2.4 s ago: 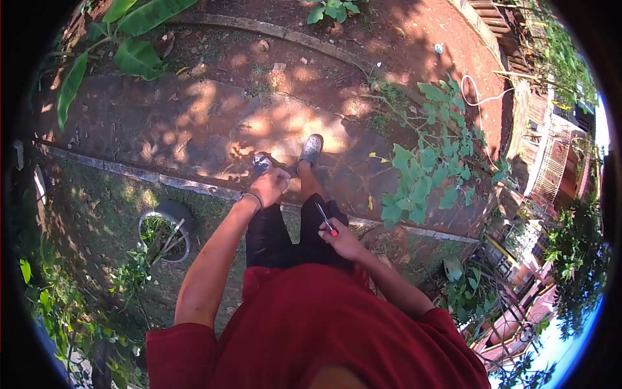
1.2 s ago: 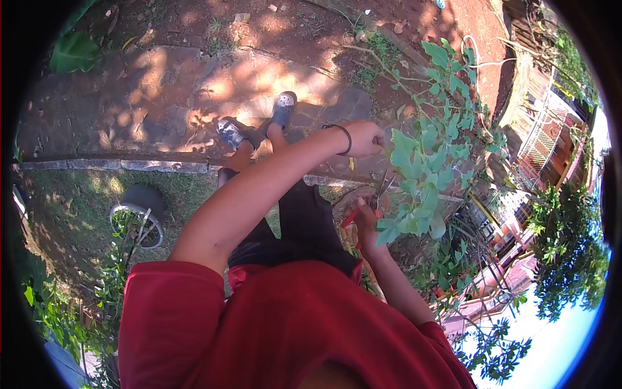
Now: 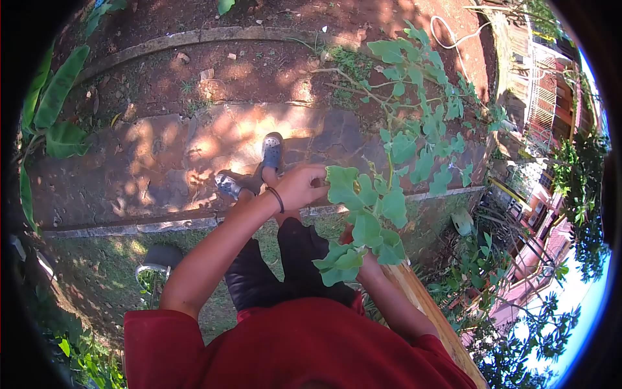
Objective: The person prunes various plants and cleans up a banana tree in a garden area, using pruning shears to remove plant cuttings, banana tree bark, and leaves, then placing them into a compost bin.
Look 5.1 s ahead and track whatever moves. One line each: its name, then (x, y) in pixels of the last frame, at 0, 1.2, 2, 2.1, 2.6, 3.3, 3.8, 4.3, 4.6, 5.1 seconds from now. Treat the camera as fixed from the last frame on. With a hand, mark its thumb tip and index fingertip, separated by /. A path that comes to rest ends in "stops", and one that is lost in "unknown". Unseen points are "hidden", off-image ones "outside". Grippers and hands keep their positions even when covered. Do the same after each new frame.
red-handled pruning shears: (350, 233) (385, 235) (394, 239) (394, 237) (389, 233) (386, 233) (436, 226) (432, 205) (435, 204) (429, 207)
thin green plant cuttings: hidden (364, 164) (386, 156) (376, 159) (375, 165) (395, 151) (367, 160) (396, 164) (399, 160) (404, 158)
left hand: (326, 189)/(330, 180) (351, 158)/(346, 158) (390, 177)/(380, 183) (381, 177)/(371, 182) (379, 171)/(371, 186) (408, 163)/(400, 167) (382, 166)/(366, 176) (405, 183)/(394, 185) (408, 179)/(397, 184) (413, 178)/(401, 184)
right hand: (351, 232)/(342, 234) (382, 235)/(391, 226) (390, 240)/(396, 234) (391, 238)/(397, 232) (385, 234)/(391, 229) (383, 232)/(388, 227) (433, 230)/(440, 222) (438, 213)/(439, 202) stops

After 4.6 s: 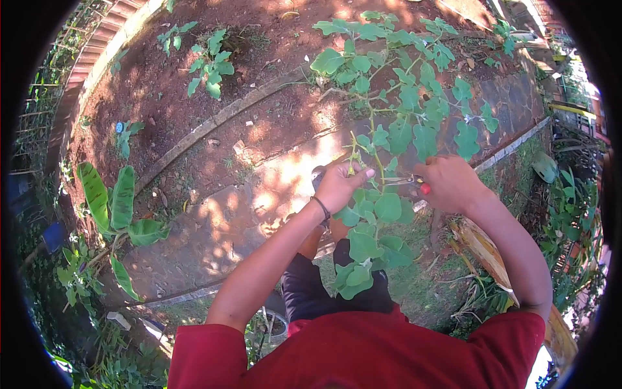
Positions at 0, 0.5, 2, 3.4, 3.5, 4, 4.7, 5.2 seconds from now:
red-handled pruning shears: (416, 182) (409, 188) (408, 240) (403, 227) (401, 227) (397, 225) (385, 217) (377, 214)
thin green plant cuttings: (353, 158) (353, 154) (275, 200) (319, 224) (319, 224) (310, 215) (301, 208) (291, 205)
left hand: (372, 171)/(366, 180) (372, 168)/(365, 180) (286, 202)/(288, 212) (331, 232)/(332, 246) (332, 232)/(334, 248) (333, 232)/(339, 245) (335, 226)/(337, 226) (322, 229)/(324, 219)
right hand: (427, 188)/(424, 176) (425, 189)/(418, 178) (407, 248)/(413, 240) (420, 229)/(419, 219) (419, 229)/(417, 221) (412, 221)/(412, 218) (402, 218)/(399, 209) (395, 216)/(392, 206)

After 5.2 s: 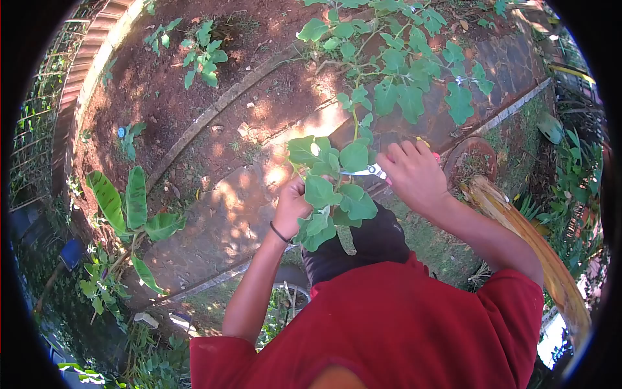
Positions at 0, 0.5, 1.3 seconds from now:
red-handled pruning shears: (377, 170) (377, 171) (390, 170)
thin green plant cuttings: (296, 170) (295, 174) (316, 185)
left hand: (328, 189)/(328, 180) (323, 193)/(325, 183) (326, 188)/(330, 198)
right hand: (395, 171)/(390, 161) (394, 171)/(392, 162) (407, 168)/(403, 161)

